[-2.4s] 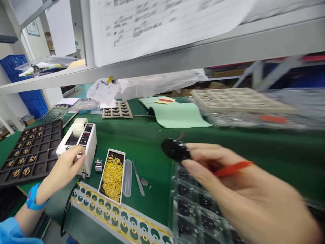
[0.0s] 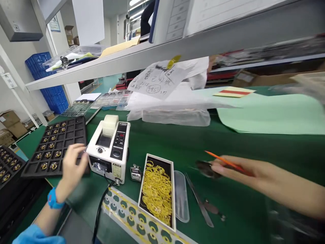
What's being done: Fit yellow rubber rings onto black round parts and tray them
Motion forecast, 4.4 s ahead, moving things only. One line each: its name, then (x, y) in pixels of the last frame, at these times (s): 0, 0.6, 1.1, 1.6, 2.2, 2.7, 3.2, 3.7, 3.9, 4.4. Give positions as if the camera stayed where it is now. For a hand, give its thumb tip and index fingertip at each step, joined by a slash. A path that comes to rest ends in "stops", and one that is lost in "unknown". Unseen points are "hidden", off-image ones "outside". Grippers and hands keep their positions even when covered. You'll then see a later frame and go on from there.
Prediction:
orange plastic pry stick: hidden hidden hidden hidden hidden hidden outside hidden hidden (261, 211)
black round part: (57, 155) (57, 153) (205, 163) (257, 147) (243, 146) (263, 161) (241, 158) (234, 163) (224, 163) (237, 171)
left hand: (85, 153)/(86, 150) (57, 145)/(55, 148) (183, 154)/(167, 140) (210, 147)/(223, 130) (213, 147)/(214, 129) (236, 159)/(229, 138) (229, 157)/(219, 144) (244, 170)/(220, 154) (239, 167)/(214, 156) (234, 176)/(244, 168)

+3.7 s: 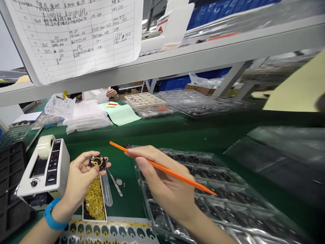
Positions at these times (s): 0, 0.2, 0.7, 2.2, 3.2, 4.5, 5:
orange plastic pry stick: (162, 169) (150, 178) (115, 185) (160, 149) (115, 166) (126, 157) (124, 158)
black round part: (97, 163) (94, 164) (99, 166) (79, 146) (104, 161) (108, 160) (107, 159)
left hand: (104, 163)/(99, 155) (103, 162)/(97, 158) (105, 167)/(106, 161) (81, 150)/(72, 135) (114, 170)/(112, 172) (107, 168)/(108, 152) (108, 166)/(107, 152)
right hand: (137, 157)/(125, 156) (131, 163)/(119, 162) (110, 168)/(105, 168) (158, 152)/(155, 155) (114, 164)/(110, 172) (112, 158)/(114, 167) (111, 159)/(112, 166)

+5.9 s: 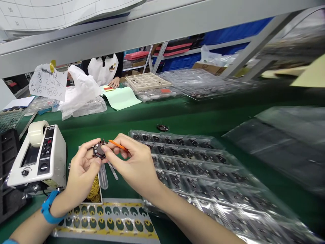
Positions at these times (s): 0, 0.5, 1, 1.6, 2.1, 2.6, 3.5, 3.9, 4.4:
orange plastic pry stick: (118, 145) (111, 151) (113, 144) (129, 185) (122, 166) (125, 176) (124, 177) (116, 168) (128, 175)
black round part: (100, 150) (96, 150) (98, 152) (90, 152) (95, 154) (98, 157) (99, 158) (96, 153) (93, 159)
left hand: (103, 156)/(101, 141) (104, 151)/(99, 145) (103, 151)/(98, 146) (95, 152)/(94, 156) (107, 153)/(100, 149) (102, 160)/(101, 152) (101, 161)/(102, 151) (102, 153)/(95, 152) (100, 157)/(97, 157)
right hand: (108, 146)/(110, 156) (105, 148)/(106, 157) (104, 147)/(107, 154) (109, 165)/(105, 167) (108, 151)/(101, 152) (107, 156)/(102, 158) (106, 155)/(104, 157) (106, 151)/(102, 146) (107, 157)/(105, 159)

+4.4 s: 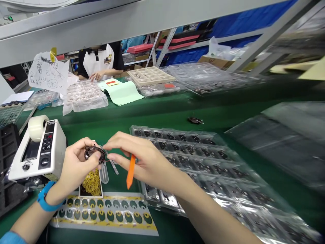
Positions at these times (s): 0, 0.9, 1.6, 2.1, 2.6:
orange plastic pry stick: (132, 169) (139, 143) (145, 150) (151, 157) (141, 137)
black round part: (95, 154) (93, 145) (101, 146) (109, 147) (107, 149)
left hand: (102, 152)/(99, 152) (97, 144)/(99, 148) (48, 194)/(56, 191) (40, 193)/(40, 201) (93, 165)/(84, 183)
right hand: (109, 152)/(107, 154) (108, 137)/(118, 153) unknown

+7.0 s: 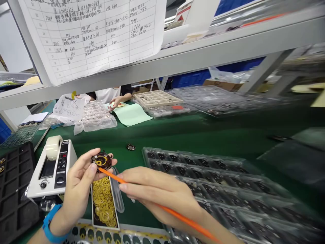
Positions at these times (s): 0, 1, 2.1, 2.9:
orange plastic pry stick: (158, 205) (136, 197) (163, 187) (140, 177)
black round part: (102, 161) (105, 162) (100, 167) (113, 169)
left hand: (97, 162)/(99, 149) (109, 164)/(103, 151) (106, 165)/(103, 162) (114, 177)/(115, 159)
right hand: (130, 187)/(119, 191) (119, 177)/(111, 175) (140, 171)/(125, 171) (122, 173)/(124, 180)

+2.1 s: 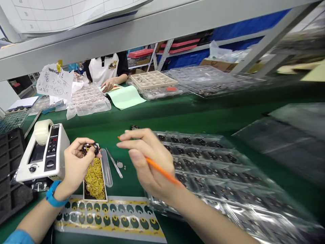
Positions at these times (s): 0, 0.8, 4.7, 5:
orange plastic pry stick: (152, 163) (129, 155) (163, 179) (154, 151)
black round part: (90, 149) (102, 150) stops
left hand: (96, 146)/(93, 144) (104, 157)/(106, 140) (99, 150)/(98, 136) (105, 153)/(105, 135)
right hand: (130, 149)/(115, 151) (111, 153)/(113, 159) (134, 149)/(122, 148) (124, 147)/(124, 153)

